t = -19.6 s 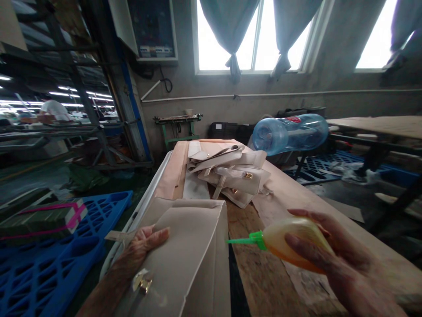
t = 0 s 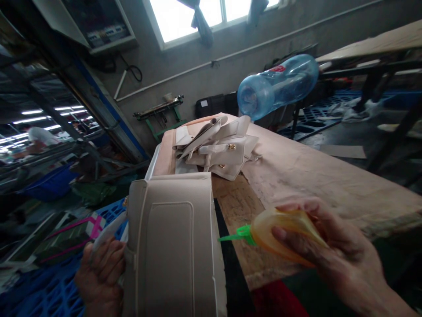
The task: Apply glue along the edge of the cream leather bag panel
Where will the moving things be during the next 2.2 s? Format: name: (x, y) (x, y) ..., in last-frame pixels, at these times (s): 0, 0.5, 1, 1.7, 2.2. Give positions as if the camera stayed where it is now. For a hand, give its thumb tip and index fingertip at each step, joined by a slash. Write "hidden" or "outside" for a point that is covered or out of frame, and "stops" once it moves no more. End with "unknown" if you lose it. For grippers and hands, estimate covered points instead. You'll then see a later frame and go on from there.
cream leather bag: (175, 247) (175, 258) stops
glue squeeze bottle with green nozzle: (284, 235) (323, 295) outside outside outside
left hand: (90, 251)/(93, 250) (94, 250)/(93, 262) stops
right hand: (275, 228)/(281, 219) (305, 280)/(309, 258) (327, 289)/(319, 269) outside/(334, 290) outside/(335, 305)

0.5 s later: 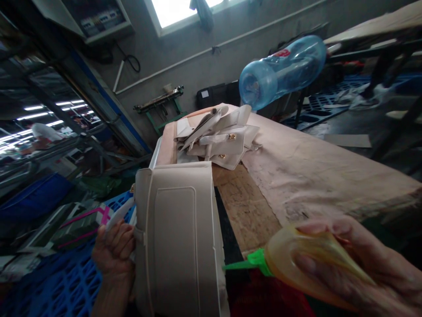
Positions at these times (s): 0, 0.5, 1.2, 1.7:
glue squeeze bottle with green nozzle: (309, 262) (320, 283) (327, 298) (328, 303)
right hand: (293, 250)/(299, 233) (312, 256)/(308, 242) (316, 284)/(319, 259) (313, 297)/(319, 271)

